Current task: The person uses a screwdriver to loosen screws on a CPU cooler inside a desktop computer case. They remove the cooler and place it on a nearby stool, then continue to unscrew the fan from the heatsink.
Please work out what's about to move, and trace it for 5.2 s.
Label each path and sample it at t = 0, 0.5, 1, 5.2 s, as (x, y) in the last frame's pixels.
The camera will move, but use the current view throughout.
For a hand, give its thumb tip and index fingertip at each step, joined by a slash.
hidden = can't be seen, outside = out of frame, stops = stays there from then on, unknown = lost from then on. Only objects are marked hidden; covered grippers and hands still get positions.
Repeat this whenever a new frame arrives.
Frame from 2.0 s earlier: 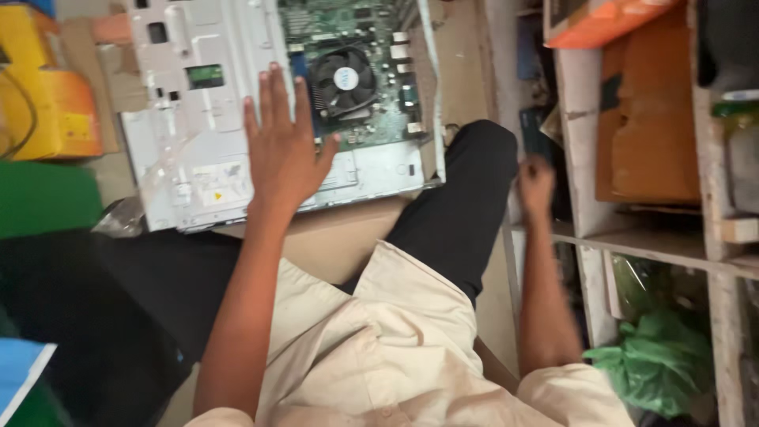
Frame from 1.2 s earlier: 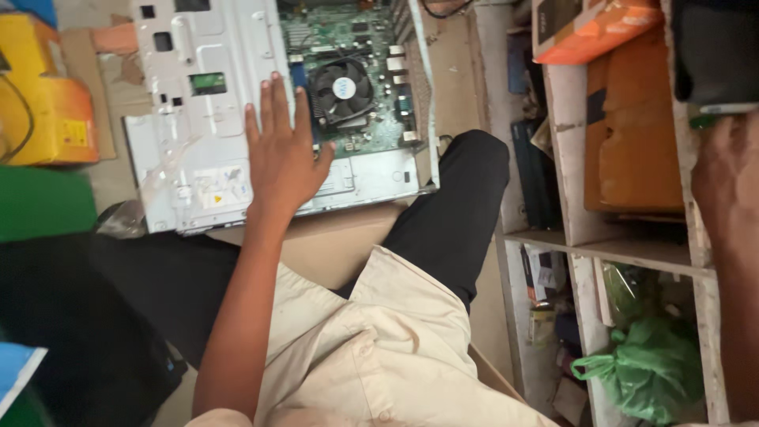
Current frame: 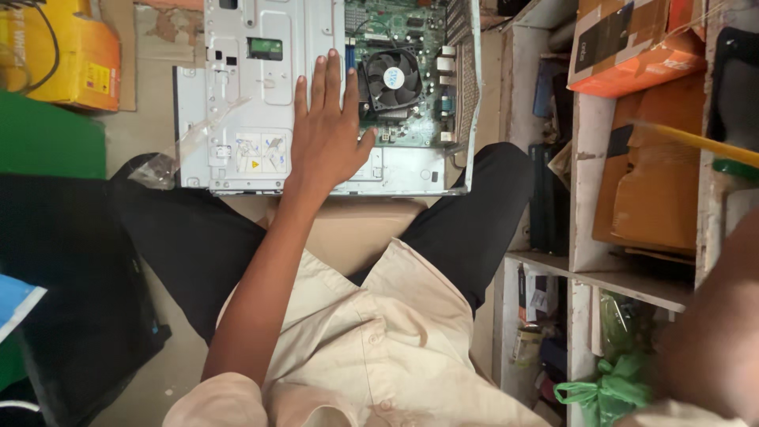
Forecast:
yellow-handled screwdriver: (729, 151) (559, 107) (550, 101) (438, 73)
left hand: (372, 130)/(348, 70) (366, 145)/(341, 88) (365, 145)/(340, 87) (377, 161)/(384, 131)
right hand: (718, 168)/(738, 152) (757, 123)/(643, 108) (735, 112)/(628, 97) unknown

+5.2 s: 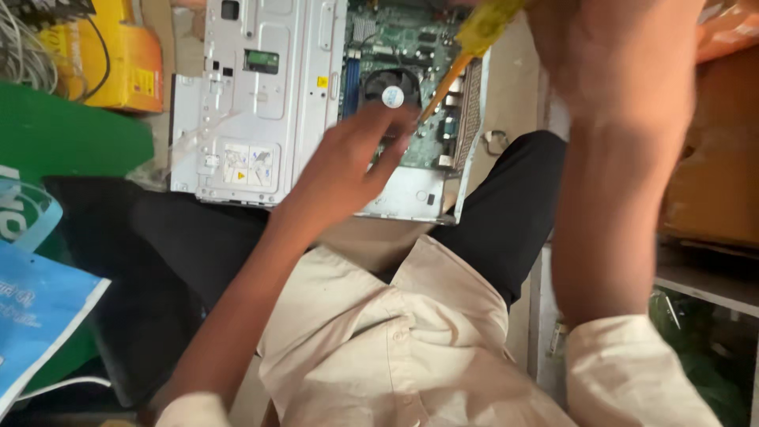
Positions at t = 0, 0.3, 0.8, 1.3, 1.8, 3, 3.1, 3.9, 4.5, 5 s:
yellow-handled screwdriver: (465, 57) (507, 76) outside (493, 21) (486, 43) (498, 29) (486, 37) (483, 39) (470, 61) (489, 44)
left hand: (403, 154)/(409, 122) (449, 114)/(467, 91) (449, 89)/(439, 77) (450, 98)/(451, 81) (444, 109)/(447, 93) (463, 99)/(445, 69) (456, 102)/(450, 81) (448, 103)/(445, 89) (448, 113)/(440, 81) (459, 109)/(445, 74)

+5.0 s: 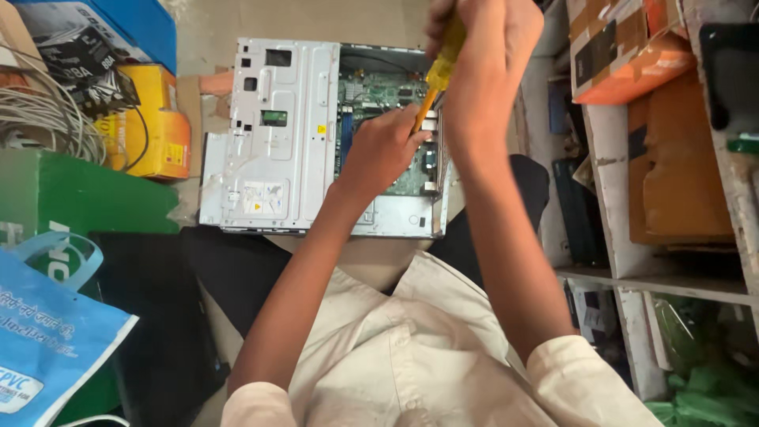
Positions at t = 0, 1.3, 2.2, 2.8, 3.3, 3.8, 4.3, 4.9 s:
yellow-handled screwdriver: (436, 81) (428, 76) (446, 89) (421, 81) (423, 78) (426, 86) (435, 83) (437, 62)
right hand: outside/(443, 31) (459, 8)/(436, 41) (496, 1)/(461, 55) (470, 12)/(439, 67) outside/(426, 53) outside/(445, 56) outside/(437, 44) outside/(450, 5)

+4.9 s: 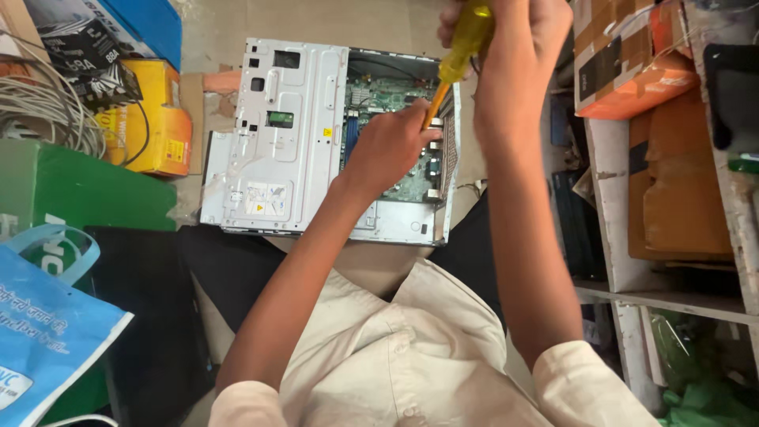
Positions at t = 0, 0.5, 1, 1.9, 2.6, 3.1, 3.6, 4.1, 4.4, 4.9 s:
yellow-handled screwdriver: (451, 71) (455, 102) (448, 103) (436, 87) (431, 72) (437, 87) (442, 95) (440, 83) (447, 71) (422, 106)
left hand: (440, 135)/(421, 112) (430, 143)/(433, 127) (434, 146)/(428, 122) (430, 142)/(426, 111) (429, 135)/(421, 112) (424, 134)/(425, 121) (426, 144)/(424, 114) (432, 135)/(420, 114) (427, 135)/(422, 115) (421, 152)/(416, 136)
right hand: outside/(469, 15) (481, 41)/(476, 75) (486, 24)/(480, 72) (472, 12)/(446, 47) (465, 12)/(445, 40) (458, 6)/(456, 51) (466, 30)/(473, 72) outside/(458, 45) outside (413, 69)/(423, 82)

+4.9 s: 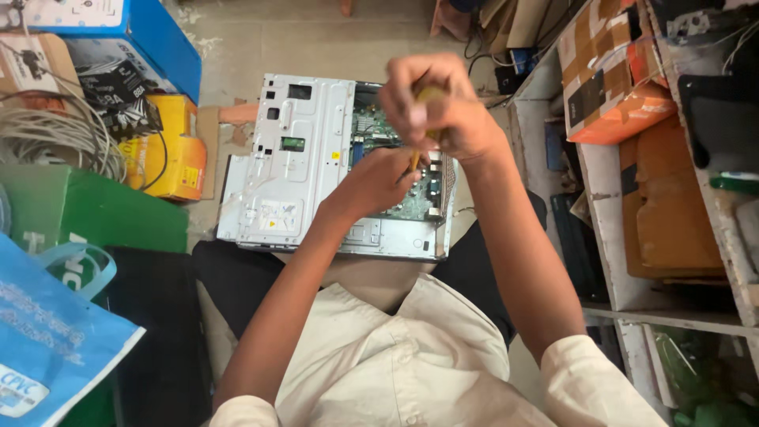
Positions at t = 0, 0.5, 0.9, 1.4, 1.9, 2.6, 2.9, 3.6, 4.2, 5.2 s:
yellow-handled screwdriver: (422, 133) (390, 125) (385, 126) (378, 118) (369, 101) (370, 98) (368, 122) (377, 122) (360, 100) (364, 103)
left hand: (422, 175)/(418, 160) (387, 166)/(383, 160) (379, 164)/(377, 160) (383, 161)/(369, 148) (378, 150)/(376, 145) (378, 153)/(375, 145) (378, 162)/(372, 153) (380, 160)/(371, 148) (371, 144)/(364, 135) (378, 146)/(377, 142)
right hand: (413, 100)/(422, 111) (385, 60)/(398, 99) (378, 62)/(391, 98) (368, 43)/(375, 74) (361, 32)/(367, 68) (380, 33)/(366, 65) (362, 56)/(372, 103) (387, 40)/(366, 66) (361, 22)/(352, 63) (379, 43)/(364, 58)

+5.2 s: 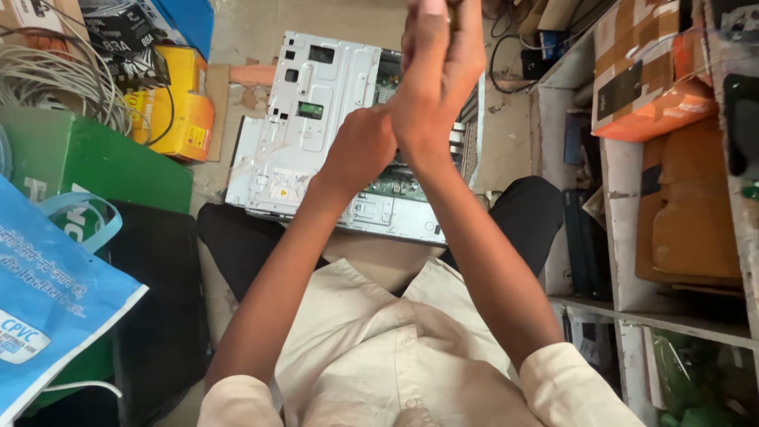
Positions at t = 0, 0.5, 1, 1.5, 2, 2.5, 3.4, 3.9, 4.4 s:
yellow-handled screwdriver: (396, 70) (399, 72) (395, 77) (395, 67) (402, 71) (402, 79) (400, 81) (396, 74) (415, 83)
left hand: (402, 120)/(402, 115) (395, 124)/(393, 116) (401, 126)/(390, 106) (399, 118)/(386, 107) (398, 127)/(395, 114) (401, 129)/(392, 112) (400, 134)/(394, 127) (399, 129)/(394, 126) (407, 134)/(384, 123)
right hand: (427, 0)/(406, 18) outside/(392, 25) outside/(390, 45) outside/(397, 17) outside/(408, 45) (417, 12)/(411, 61) (413, 6)/(397, 48) outside/(392, 45) outside/(434, 43)

